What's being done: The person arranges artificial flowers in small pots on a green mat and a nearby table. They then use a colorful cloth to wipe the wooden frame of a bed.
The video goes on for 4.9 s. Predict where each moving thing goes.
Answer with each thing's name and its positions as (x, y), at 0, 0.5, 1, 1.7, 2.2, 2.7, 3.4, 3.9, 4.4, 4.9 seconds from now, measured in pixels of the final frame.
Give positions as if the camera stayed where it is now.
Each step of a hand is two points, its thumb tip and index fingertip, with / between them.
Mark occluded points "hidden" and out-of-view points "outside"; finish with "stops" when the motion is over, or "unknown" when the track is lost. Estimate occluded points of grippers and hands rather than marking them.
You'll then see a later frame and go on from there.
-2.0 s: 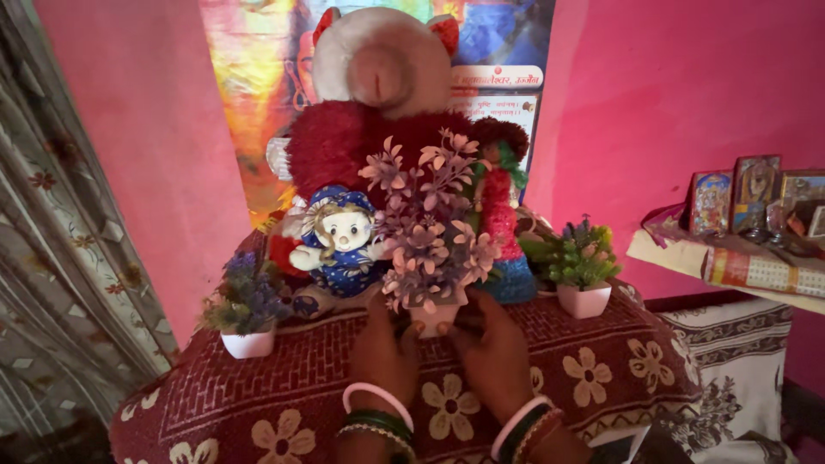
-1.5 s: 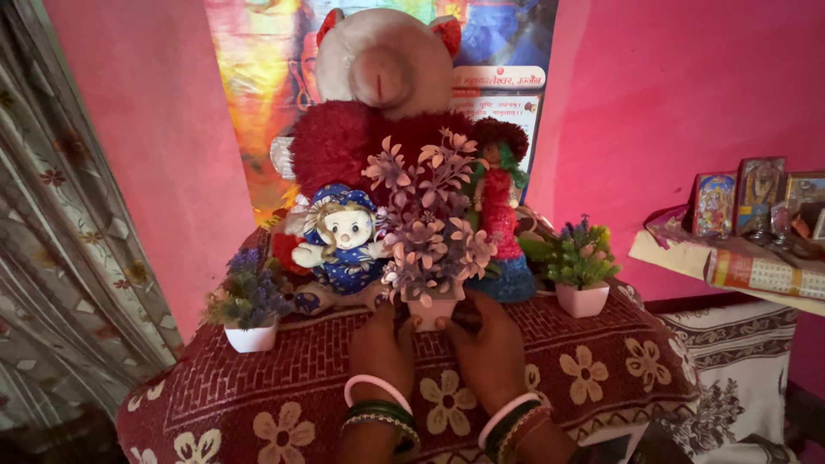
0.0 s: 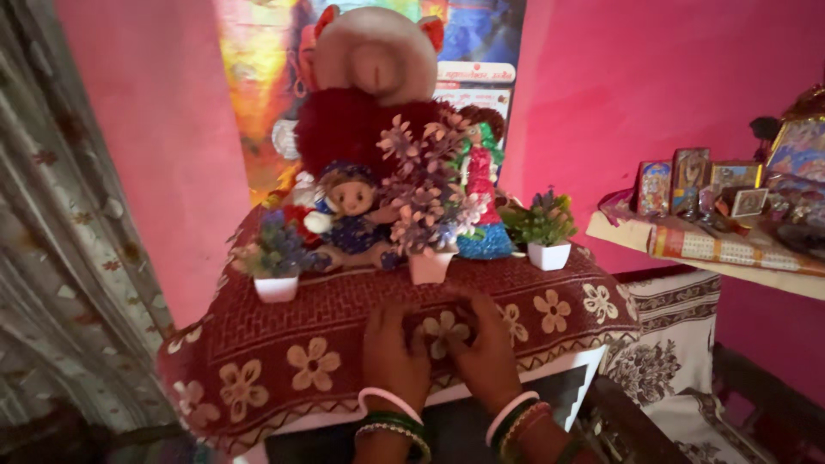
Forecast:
left hand: (415, 329)/(408, 303) (366, 335)/(365, 318) (272, 352)/(270, 331) outside unknown
right hand: (449, 333)/(449, 288) (378, 333)/(382, 296) (291, 347)/(283, 313) outside unknown

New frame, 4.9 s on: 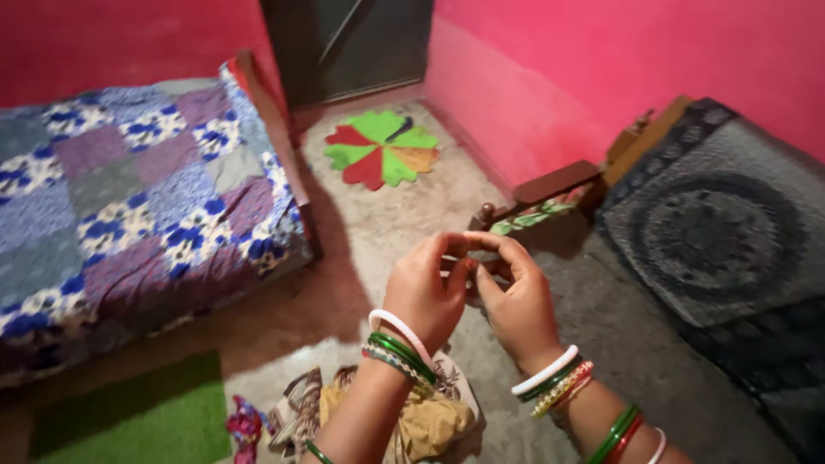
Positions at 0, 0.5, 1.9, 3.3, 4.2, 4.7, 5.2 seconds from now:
red and purple patterned cloth: (244, 428) (244, 428) (244, 428) (340, 377) (508, 336) (571, 310) (568, 343)
left hand: (466, 259)/(466, 245) (365, 253)/(364, 241) (243, 416)/(240, 411) (348, 373)/(334, 366) (510, 333)/(506, 319) (577, 310)/(563, 295) (571, 328)/(559, 313)
right hand: (470, 264)/(466, 237) (371, 259)/(362, 240) (248, 415)/(242, 409) (349, 382)/(344, 375) (500, 348)/(513, 319) (567, 322)/(573, 304) (563, 345)/(565, 338)

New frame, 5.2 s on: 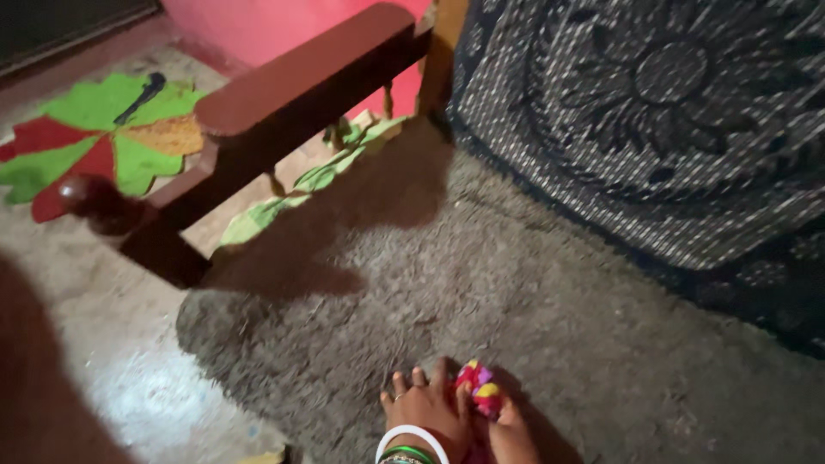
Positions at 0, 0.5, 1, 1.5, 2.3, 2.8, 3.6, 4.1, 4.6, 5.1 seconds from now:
red and purple patterned cloth: (478, 391) (469, 419) (460, 405) (465, 397) outside outside outside outside outside outside
left hand: (464, 390)/(436, 357) (459, 396)/(439, 374) (451, 381)/(437, 366) (450, 358)/(439, 351) (369, 89)/(355, 20) (366, 76)/(340, 9) (369, 75)/(350, 15) (375, 92)/(331, 38) (373, 99)/(332, 48) (378, 93)/(335, 40)
right hand: (469, 406)/(471, 382) (460, 385)/(460, 374) (455, 398)/(459, 383) (473, 399)/(472, 384) (379, 24)/outside (392, 15)/outside outside (388, 11)/(398, 21) outside outside

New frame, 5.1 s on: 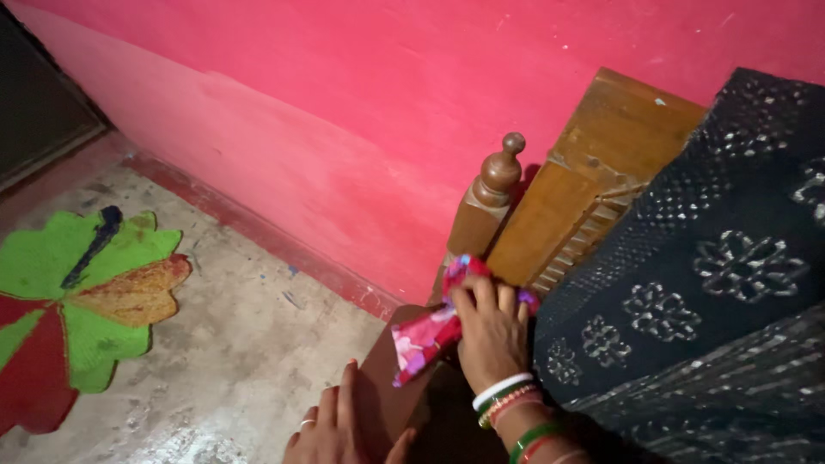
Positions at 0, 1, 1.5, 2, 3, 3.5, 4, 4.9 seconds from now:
red and purple patterned cloth: (441, 320) (525, 197) (509, 189) (478, 238) (481, 235) (471, 261) (577, 142) (543, 183)
left hand: (411, 436)/(346, 352) (470, 283)/(461, 219) (488, 314)/(457, 228) (465, 289)/(464, 231) (476, 305)/(474, 232) (469, 294)/(460, 252) (568, 166)/(555, 121) (521, 202)/(526, 144)
right hand: (468, 310)/(449, 288) (513, 247)/(502, 207) (509, 229)/(505, 188) (473, 291)/(461, 242) (501, 210)/(493, 190) (486, 251)/(473, 229) (598, 134)/(660, 43) (568, 198)/(567, 142)

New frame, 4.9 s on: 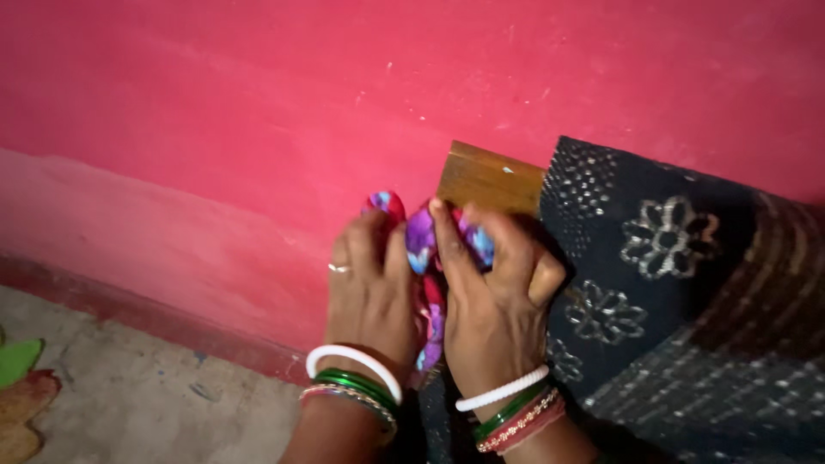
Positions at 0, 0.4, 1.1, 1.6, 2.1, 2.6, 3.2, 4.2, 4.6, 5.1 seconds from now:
red and purple patterned cloth: (427, 251) (389, 350) (464, 212) (439, 253) (399, 277) (378, 326) (379, 375) (364, 357) (352, 334) (349, 332)
left hand: (411, 270)/(404, 213) (371, 360)/(381, 312) (454, 215)/(452, 145) (415, 249)/(433, 194) (395, 308)/(399, 245) (349, 336)/(352, 288) (372, 403)/(358, 371) (359, 380)/(350, 348) (352, 376)/(338, 342) (353, 365)/(339, 339)
right hand: (451, 265)/(438, 211) (410, 346)/(389, 317) (508, 197)/(503, 149) (483, 240)/(463, 236) (427, 284)/(401, 231) (420, 324)/(406, 284) (385, 369)/(371, 342) (380, 391)/(363, 354) (328, 350)/(334, 354) (324, 350)/(344, 321)

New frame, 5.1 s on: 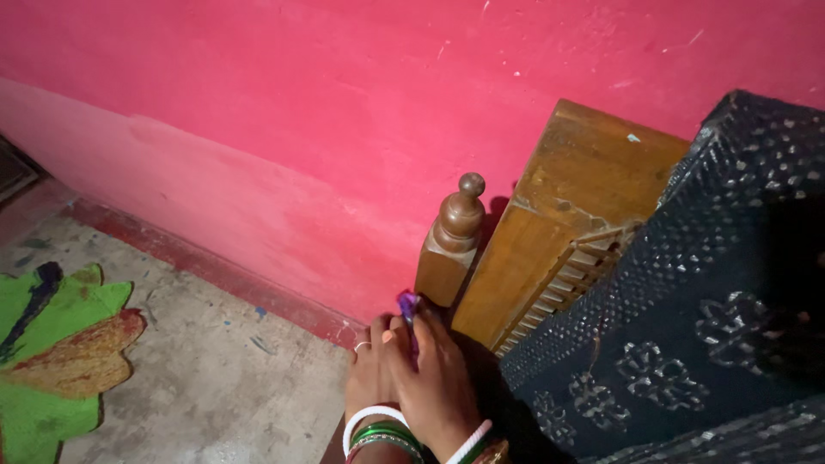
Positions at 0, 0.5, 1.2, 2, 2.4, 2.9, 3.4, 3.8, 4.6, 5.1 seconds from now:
red and purple patterned cloth: (407, 311) (404, 322) (450, 338) (445, 333) (449, 356) (364, 379) outside outside outside outside
left hand: (409, 344)/(395, 316) (407, 351)/(394, 328) (439, 378)/(439, 334) (450, 381)/(447, 349) (460, 402)/(454, 368) (341, 412)/(332, 414) outside/(330, 457) outside/(326, 454) outside outside
right hand: (384, 328)/(404, 300) (389, 338)/(399, 334) (466, 382)/(461, 343) (454, 396)/(462, 363) (439, 405)/(449, 388) (358, 423)/(357, 385) outside/(344, 445) outside/(325, 416) outside outside

